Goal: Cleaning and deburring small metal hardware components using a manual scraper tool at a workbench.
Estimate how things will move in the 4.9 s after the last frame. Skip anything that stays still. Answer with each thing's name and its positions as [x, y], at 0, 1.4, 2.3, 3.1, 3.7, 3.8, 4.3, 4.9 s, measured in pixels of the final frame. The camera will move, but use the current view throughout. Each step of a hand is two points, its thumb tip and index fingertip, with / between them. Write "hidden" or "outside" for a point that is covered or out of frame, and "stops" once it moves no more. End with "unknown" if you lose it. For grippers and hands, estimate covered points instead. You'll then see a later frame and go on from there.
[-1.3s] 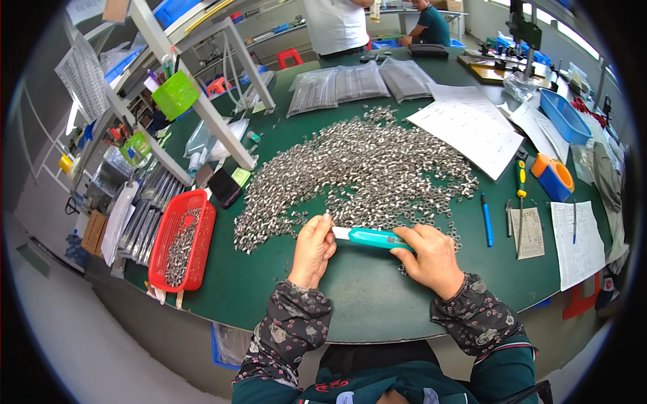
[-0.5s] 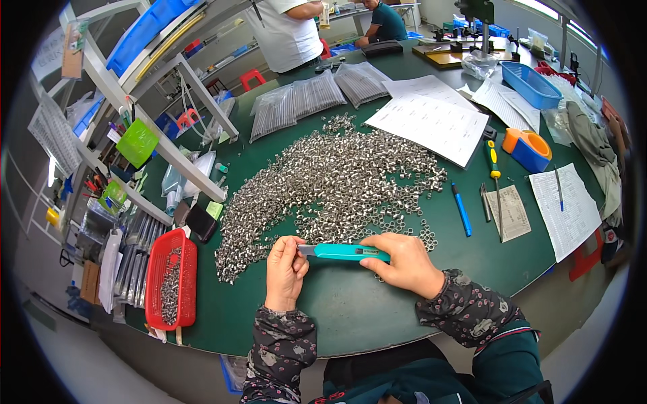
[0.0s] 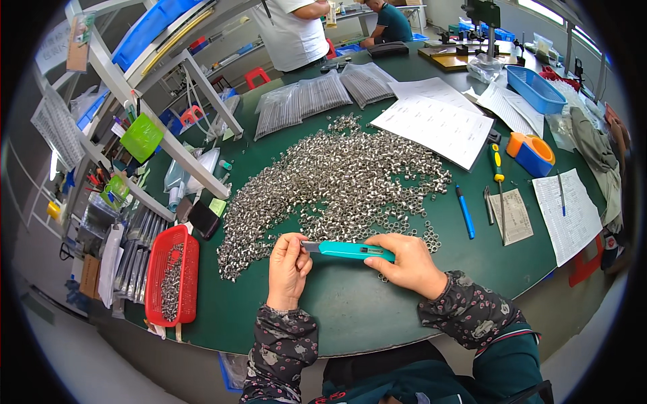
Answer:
small metal ring: [301, 243] [307, 241] [307, 242] [304, 240] [299, 240] [296, 241] [305, 236] [316, 242]
left hand: [293, 238]/[301, 239] [298, 235]/[306, 239] [299, 233]/[307, 245] [295, 232]/[307, 245] [291, 231]/[299, 252] [289, 231]/[297, 251] [297, 235]/[300, 233] [310, 234]/[315, 242]
right hand: [367, 261]/[368, 245] [371, 259]/[372, 243] [373, 258]/[374, 240] [372, 261]/[372, 245] [378, 255]/[378, 237] [378, 265]/[374, 248] [378, 258]/[377, 241] [381, 256]/[383, 239]

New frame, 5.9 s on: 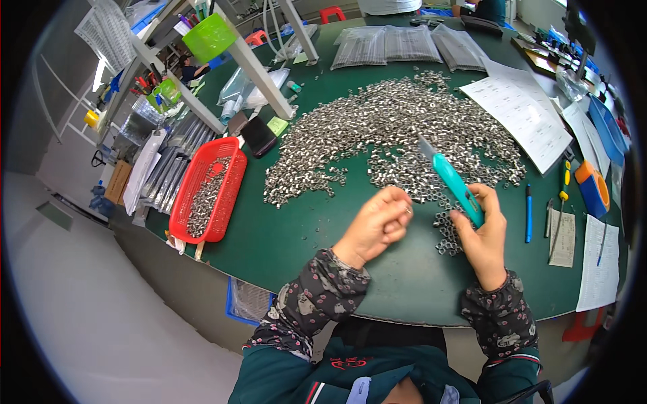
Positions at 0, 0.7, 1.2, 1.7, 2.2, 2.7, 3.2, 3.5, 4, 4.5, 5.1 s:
teal utility knife: [453, 182] [446, 182] [446, 182] [445, 180] [444, 179] [423, 205] [420, 211] stops
small metal ring: [408, 202] [380, 185] [382, 190] hidden hidden hidden hidden hidden hidden hidden hidden
small metal ring: hidden hidden hidden hidden [432, 222] [375, 182] [373, 184] stops
left hand: [401, 203]/[406, 202] [373, 181]/[384, 181] [374, 186]/[382, 182] [399, 195]/[400, 202] [426, 225]/[422, 218] [366, 179]/[373, 177] [367, 179]/[374, 182] [366, 176]/[376, 187] [367, 174]/[374, 189] [368, 176]/[373, 192] [367, 175]/[371, 195]
right hand: [455, 214]/[469, 191] [454, 209]/[464, 192] [454, 209]/[464, 192] [455, 206]/[465, 190] [455, 206]/[466, 188] [439, 224]/[443, 208] [436, 227]/[437, 215] [437, 225]/[442, 210] [439, 225]/[444, 209] [440, 227]/[446, 209] [438, 229]/[442, 214]

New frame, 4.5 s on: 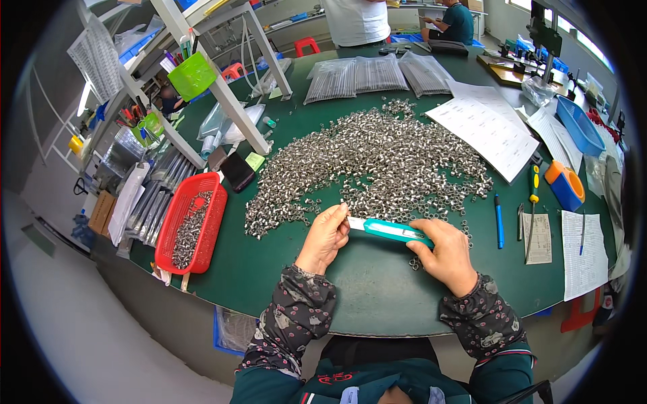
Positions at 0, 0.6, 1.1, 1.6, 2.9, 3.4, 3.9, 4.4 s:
teal utility knife: [391, 230] [391, 235] [392, 236] [394, 235] [395, 231] [398, 237] [397, 227] [400, 221]
small metal ring: [347, 212] [346, 216] [349, 221] [354, 230] [350, 212] [337, 203] [347, 207] [352, 210]
left hand: [341, 204]/[346, 219] [340, 203]/[345, 221] [348, 209]/[343, 228] [356, 219]/[343, 232] [343, 209]/[347, 209] [330, 201]/[339, 200] [341, 208]/[343, 200] [347, 214]/[351, 205]

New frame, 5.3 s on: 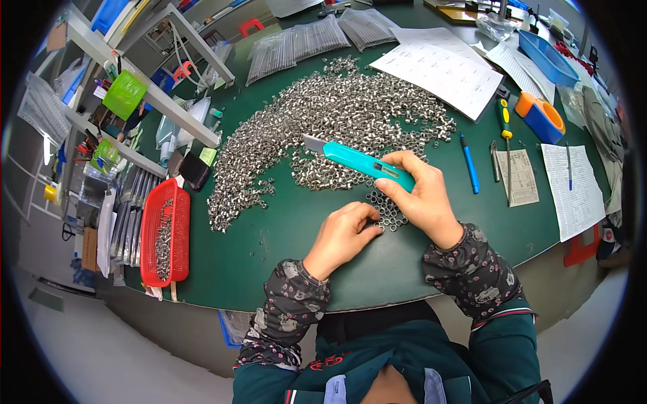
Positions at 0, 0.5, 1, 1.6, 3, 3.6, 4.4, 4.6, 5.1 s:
teal utility knife: [361, 163] [358, 165] [353, 191] [353, 194] [350, 194] [349, 198] [351, 193] stops
small metal ring: [381, 224] [369, 216] [296, 183] [304, 187] [301, 189] [302, 193] [298, 189] [296, 183] [300, 184]
left hand: [375, 229]/[371, 218] [367, 221]/[362, 217] [289, 184]/[294, 179] [296, 183]/[304, 184] [293, 181]/[302, 191] [295, 184]/[301, 197] [293, 185]/[301, 192] [287, 183]/[292, 180] [296, 186]/[299, 179]
right hand: [379, 182]/[385, 164] [377, 184]/[383, 167] [373, 206]/[377, 189] [373, 206]/[377, 190] [374, 205]/[377, 187] [375, 207]/[375, 189] [378, 201]/[378, 182] [376, 201]/[379, 182] [371, 207]/[374, 194]

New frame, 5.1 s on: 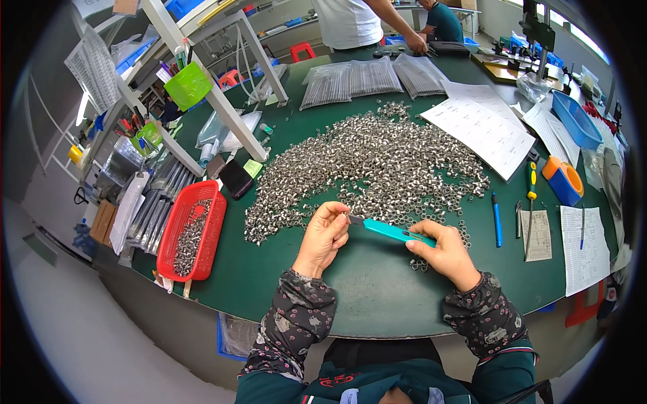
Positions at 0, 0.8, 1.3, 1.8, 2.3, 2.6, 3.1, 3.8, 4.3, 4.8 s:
left hand: [343, 216]/[346, 210] [343, 218]/[348, 214] [344, 218]/[350, 215] [328, 207]/[336, 207] [335, 210]/[342, 201] [339, 214]/[343, 204] [346, 217]/[348, 210] stops
right hand: [408, 247]/[411, 235] [413, 244]/[418, 228] [417, 239]/[421, 222] [417, 252]/[419, 233] [415, 243]/[419, 225] [411, 244]/[416, 227] [409, 244]/[412, 235] [411, 243]/[418, 226] [412, 242]/[417, 227] [409, 245]/[413, 234]

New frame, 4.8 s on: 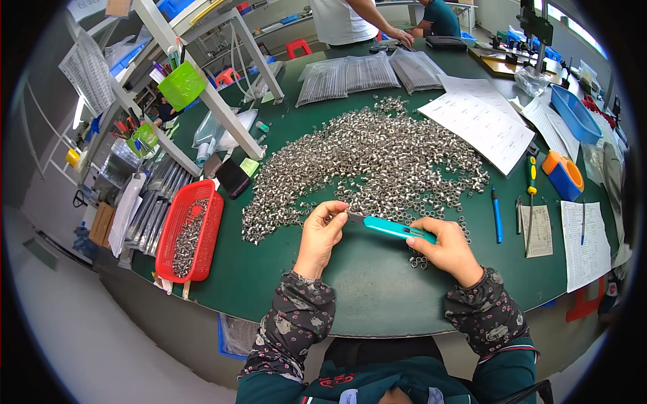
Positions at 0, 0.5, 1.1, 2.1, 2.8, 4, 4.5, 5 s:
teal utility knife: [392, 228] [414, 204] [410, 199] [390, 229] [393, 226] [389, 232] [390, 230] [395, 222]
small metal ring: hidden hidden [409, 261] [345, 211] [343, 209] [343, 215] [344, 215] [342, 209]
left hand: [345, 214]/[345, 206] [344, 218]/[346, 211] [405, 265]/[409, 259] [340, 211]/[346, 204] [336, 209]/[346, 203] [338, 210]/[345, 213] [336, 208]/[347, 218] [333, 207]/[344, 211]
right hand: [408, 243]/[412, 232] [427, 223]/[436, 208] [422, 219]/[432, 203] [407, 243]/[411, 228] [409, 240]/[413, 226] [406, 244]/[409, 234] [409, 243]/[414, 227] [412, 238]/[417, 221]

